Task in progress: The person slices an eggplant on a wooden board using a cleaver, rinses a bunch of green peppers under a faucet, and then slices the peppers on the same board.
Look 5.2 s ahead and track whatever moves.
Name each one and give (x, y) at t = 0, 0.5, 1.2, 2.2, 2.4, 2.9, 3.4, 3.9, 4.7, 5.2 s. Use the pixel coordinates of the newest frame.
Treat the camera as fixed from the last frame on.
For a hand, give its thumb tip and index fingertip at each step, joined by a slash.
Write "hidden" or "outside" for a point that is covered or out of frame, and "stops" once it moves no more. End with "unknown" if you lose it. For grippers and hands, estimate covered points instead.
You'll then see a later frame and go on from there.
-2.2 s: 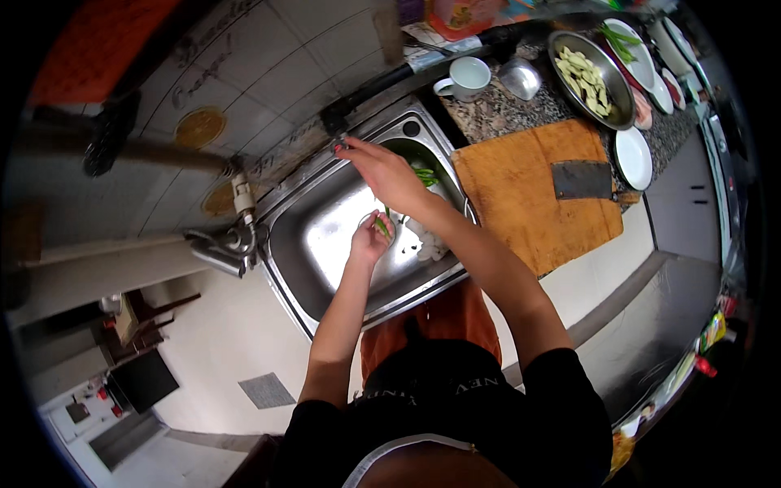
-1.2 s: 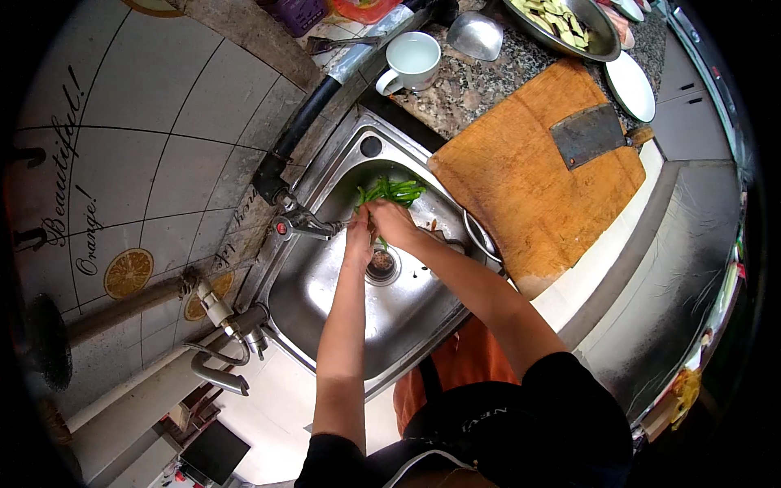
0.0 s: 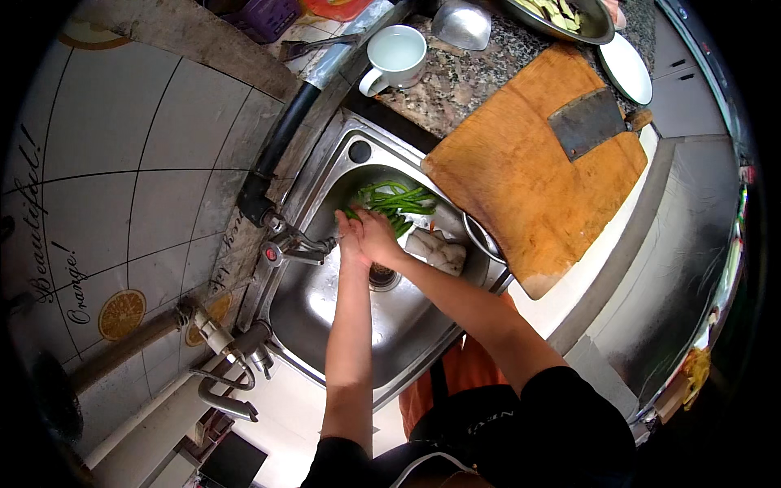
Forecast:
bunch of small green peppers: (388, 205) (385, 206) (379, 211) (391, 198) (388, 197) (375, 204) (369, 201) (360, 212) (348, 230) (354, 224)
left hand: (342, 212)/(358, 202) (370, 225)/(367, 207) (364, 229)/(361, 224) (367, 210)/(374, 210) (356, 212)/(361, 212) (354, 214)/(363, 212) (351, 199)/(374, 195) (336, 215)/(361, 202) (332, 234)/(352, 223) (346, 212)/(360, 209)
right hand: (353, 228)/(354, 203) (374, 211)/(364, 212) (360, 219)/(359, 211) (373, 216)/(383, 215) (366, 206)/(367, 210) (359, 235)/(363, 215) (378, 208)/(383, 179) (365, 204)/(367, 200) (353, 244)/(352, 223) (355, 211)/(356, 207)

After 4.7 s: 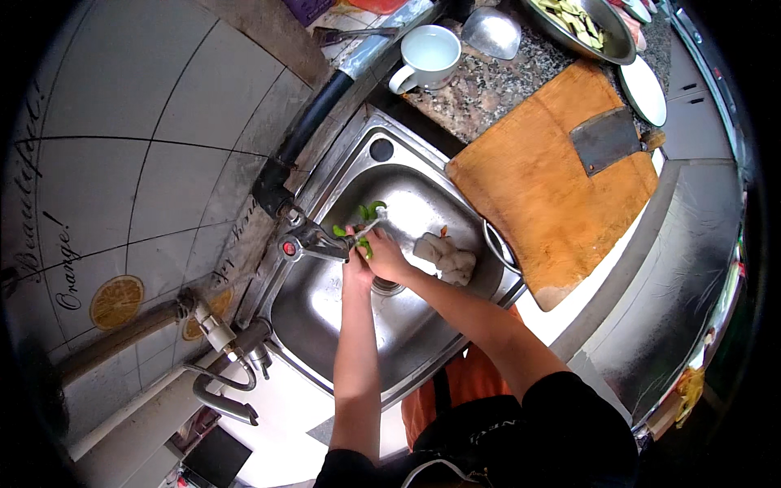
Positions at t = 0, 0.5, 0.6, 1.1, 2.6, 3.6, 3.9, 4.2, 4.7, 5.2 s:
bunch of small green peppers: (361, 229) (366, 226) (368, 224) (377, 210) (365, 217) (369, 220) (368, 214) (368, 225) (364, 217) (357, 260)
left hand: (341, 233)/(363, 223) (357, 212)/(371, 209) (364, 209)/(374, 207) (352, 208)/(374, 201) (351, 215)/(363, 205) (364, 248)/(350, 240) (364, 208)/(381, 203) (357, 216)/(369, 211) (344, 214)/(374, 205) (340, 248)/(370, 239)
right hand: (362, 245)/(363, 223) (365, 212)/(367, 207) (368, 209)/(366, 203) (384, 215)/(380, 182) (375, 198)/(370, 190) (377, 227)/(367, 205) (375, 223)/(369, 194) (386, 227)/(375, 194) (370, 236)/(370, 199) (352, 268)/(357, 246)

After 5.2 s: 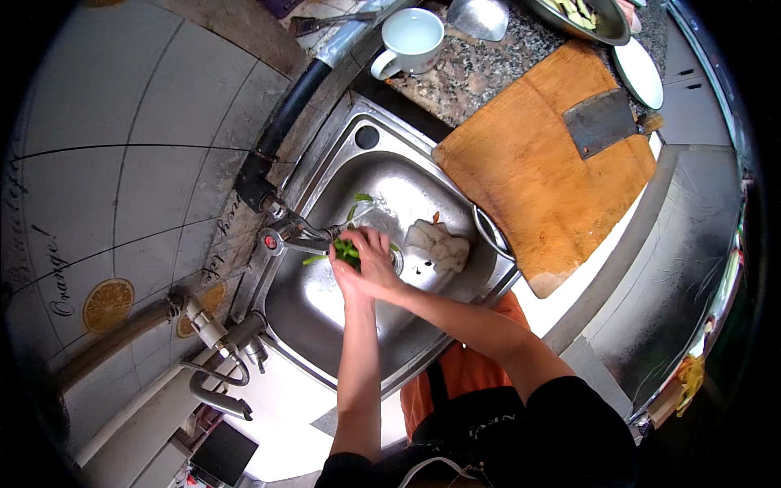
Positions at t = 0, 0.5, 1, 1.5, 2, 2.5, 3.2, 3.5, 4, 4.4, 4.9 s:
bunch of small green peppers: (347, 250) (367, 253) (498, 176) (533, 161) (541, 162) (548, 163) stops
cleaver with wooden handle: (602, 124) (602, 124) (602, 124) (602, 124) (602, 124) (602, 124) (602, 124) (602, 124) (602, 124) (588, 131) (629, 138)
single small green pepper: (362, 198) (362, 198) (362, 198) (362, 198) (362, 198) (401, 230) (371, 290) (359, 313) (431, 269) (569, 210) (611, 207)
left hand: (329, 239)/(360, 228) (349, 248)/(376, 241) (485, 161)/(503, 156) (528, 183)/(510, 155) (374, 222)/(363, 213) (397, 231)/(393, 228) (399, 230)/(394, 226) (357, 302)/(363, 300) (411, 268)/(410, 261) (540, 221)/(535, 215) (577, 218)/(574, 213)
right hand: (342, 259)/(347, 236) (360, 256)/(371, 247) (511, 173)/(507, 152) (552, 140)/(559, 118) (576, 194)/(594, 158) (525, 250)/(524, 219) (382, 291)/(365, 245) (308, 299)/(309, 237) (603, 145)/(599, 125) (629, 152)/(619, 129) (652, 188)/(646, 162)

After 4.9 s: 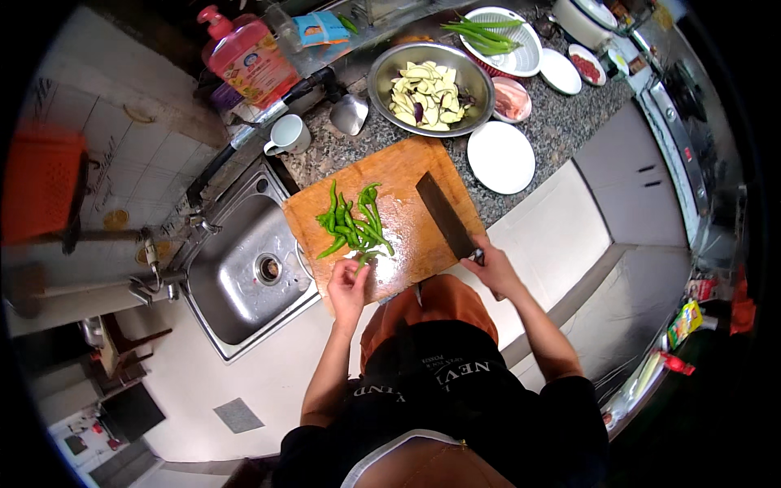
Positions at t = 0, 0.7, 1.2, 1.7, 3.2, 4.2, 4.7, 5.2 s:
cleaver with wooden handle: (444, 216) (444, 207) (446, 206) (459, 193) (461, 210) (448, 213) (451, 205) (455, 216)
short green pepper: hidden (399, 212) (399, 212) (414, 212) (438, 216) (440, 222) hidden hidden
slender green pepper: hidden hidden (409, 188) (409, 188) (409, 188) (409, 188) (409, 188) (426, 202)
left hand: (368, 267)/(363, 262) (362, 198)/(357, 189) (387, 217)/(373, 206) (415, 223)/(403, 201) (434, 220)/(433, 217) (433, 222)/(431, 222) (414, 227)/(416, 219) (411, 233)/(405, 227)
right hand: (465, 262)/(471, 240) (480, 238)/(476, 224) (482, 234)/(478, 222) (492, 226)/(491, 213) (503, 235)/(499, 228) (489, 247)/(487, 245) (492, 239)/(489, 230) (490, 245)/(488, 237)

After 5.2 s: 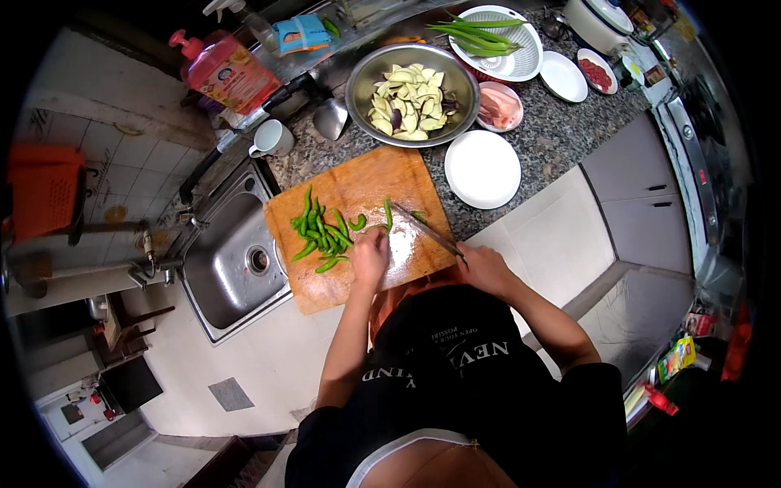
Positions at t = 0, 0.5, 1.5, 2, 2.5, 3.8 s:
cleaver with wooden handle: (425, 228) (421, 221) (421, 221) (413, 228) (416, 235) (398, 224)
slender green pepper: (388, 215) (389, 219) (392, 231) (396, 232) hidden (393, 229)
left hand: (385, 239)/(379, 233) (386, 245)/(386, 237) (387, 237)/(381, 228) (397, 240)/(393, 230) stops
right hand: (462, 259)/(462, 250) (457, 252)/(458, 241) (458, 254)/(457, 242) (460, 258)/(460, 253) (467, 263)/(465, 258) (444, 253)/(443, 247)

